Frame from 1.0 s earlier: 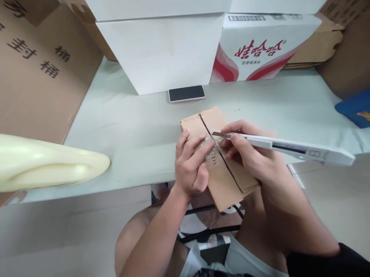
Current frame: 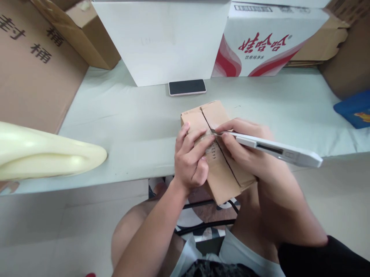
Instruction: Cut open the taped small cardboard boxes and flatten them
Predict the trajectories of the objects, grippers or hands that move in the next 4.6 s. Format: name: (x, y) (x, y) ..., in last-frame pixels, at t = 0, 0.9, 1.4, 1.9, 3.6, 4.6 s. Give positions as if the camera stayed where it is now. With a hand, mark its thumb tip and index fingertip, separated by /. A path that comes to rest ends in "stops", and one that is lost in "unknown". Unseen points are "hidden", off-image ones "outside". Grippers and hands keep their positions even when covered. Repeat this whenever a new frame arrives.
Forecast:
white utility knife: (270, 148) (329, 130) (245, 138) (242, 144) (263, 135) (277, 149)
small taped cardboard box: (217, 152) (212, 149) (183, 129) (183, 127) (175, 145) (188, 111)
left hand: (203, 157)/(217, 138) (191, 150)/(198, 131) unknown
right hand: (223, 135)/(216, 137) (305, 116)/(289, 127) (228, 126)/(226, 131) (219, 144)/(232, 129) (240, 128)/(248, 121) (254, 133)/(248, 136)

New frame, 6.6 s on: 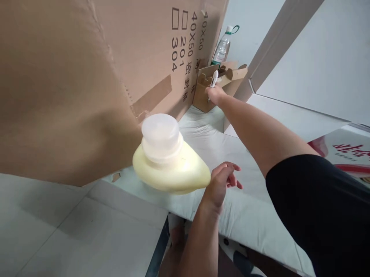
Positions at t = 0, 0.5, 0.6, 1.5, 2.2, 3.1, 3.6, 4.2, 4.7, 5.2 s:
white utility knife: outside (349, 164) outside hidden hidden outside outside outside outside outside
small taped cardboard box: (228, 115) (230, 136) (270, 196) outside outside outside (363, 261) (326, 201) outside (361, 240)
left hand: (235, 168)/(239, 175) (262, 199)/(269, 198) (274, 199)/(272, 187) (307, 213)/(325, 211) (322, 218)/(321, 204) (344, 227)/(296, 194) (297, 204)/(295, 188) (256, 172)/(251, 177) (301, 213)/(272, 199) (352, 246)/(351, 240)

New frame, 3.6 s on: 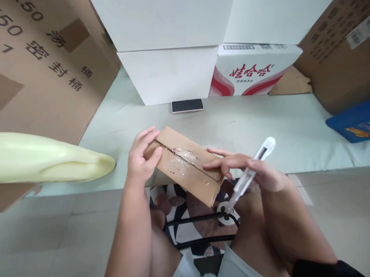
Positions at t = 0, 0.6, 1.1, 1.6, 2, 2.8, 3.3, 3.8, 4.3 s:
white utility knife: (250, 174) (248, 163) (256, 156) (281, 165) (270, 173) (263, 171) (260, 168) (264, 173) (264, 170)
small taped cardboard box: (185, 165) (173, 135) (205, 151) (199, 151) (195, 150) stops
left hand: (161, 147)/(161, 135) (135, 137)/(151, 140) (179, 151)/(176, 150) (190, 159)/(197, 154) (189, 164)/(199, 167) (189, 165)/(198, 170) stops
right hand: (247, 160)/(237, 182) (248, 148)/(220, 134) (244, 149)/(213, 149) (230, 150)/(226, 153) (215, 165)/(213, 164) (212, 166)/(213, 167) (205, 160)/(215, 168) (207, 161)/(215, 169) (209, 163)/(217, 173)

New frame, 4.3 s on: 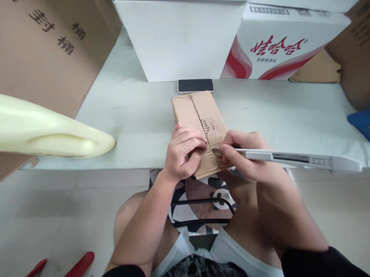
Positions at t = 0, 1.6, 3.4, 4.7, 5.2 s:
white utility knife: (289, 158) (293, 148) (286, 157) (259, 133) (247, 130)
small taped cardboard box: (202, 133) (205, 133) (209, 167) hidden (198, 138)
right hand: (220, 147)/(228, 158) (219, 152)/(242, 165) (258, 154)/(238, 141) (236, 125)/(247, 115) (242, 120)/(250, 114)

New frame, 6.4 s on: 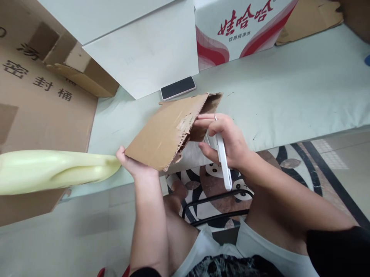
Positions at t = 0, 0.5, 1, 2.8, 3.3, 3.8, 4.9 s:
white utility knife: (223, 160) (251, 145) (269, 110) outside (72, 77) (98, 82) (263, 187)
small taped cardboard box: (171, 132) (174, 142) (185, 136) hidden hidden (306, 17) (306, 17)
small taped cardboard box: (87, 69) (87, 69) (87, 69) (87, 69) (90, 70) (103, 82) (178, 155)
left hand: (121, 144)/(137, 138) (129, 147)/(136, 139) (131, 142)/(138, 134) (132, 156)/(142, 151) (135, 150)/(124, 165) (111, 151)/(109, 171) (115, 149)/(118, 153)
right hand: (198, 147)/(207, 141) (225, 120)/(233, 120) (229, 110)/(228, 106) (223, 16)/(223, 32) (59, 92)/(77, 94) (67, 93)/(92, 102) (236, 201)/(213, 197)

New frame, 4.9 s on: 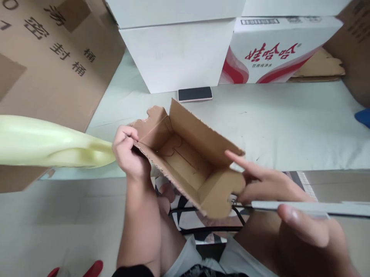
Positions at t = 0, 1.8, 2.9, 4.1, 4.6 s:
white utility knife: (304, 208) (289, 152) (289, 179) (291, 193) (311, 180)
small taped cardboard box: (186, 158) (189, 124) (207, 136) (217, 140) (220, 139)
left hand: (136, 138)/(136, 142) (157, 137)/(166, 132) (186, 142)/(186, 126) (212, 160)/(217, 149) (214, 163)/(218, 149)
right hand: (277, 217)/(236, 209) (311, 129)/(260, 139) (282, 177)/(219, 167) (232, 161)/(235, 165) (238, 167)/(244, 173)

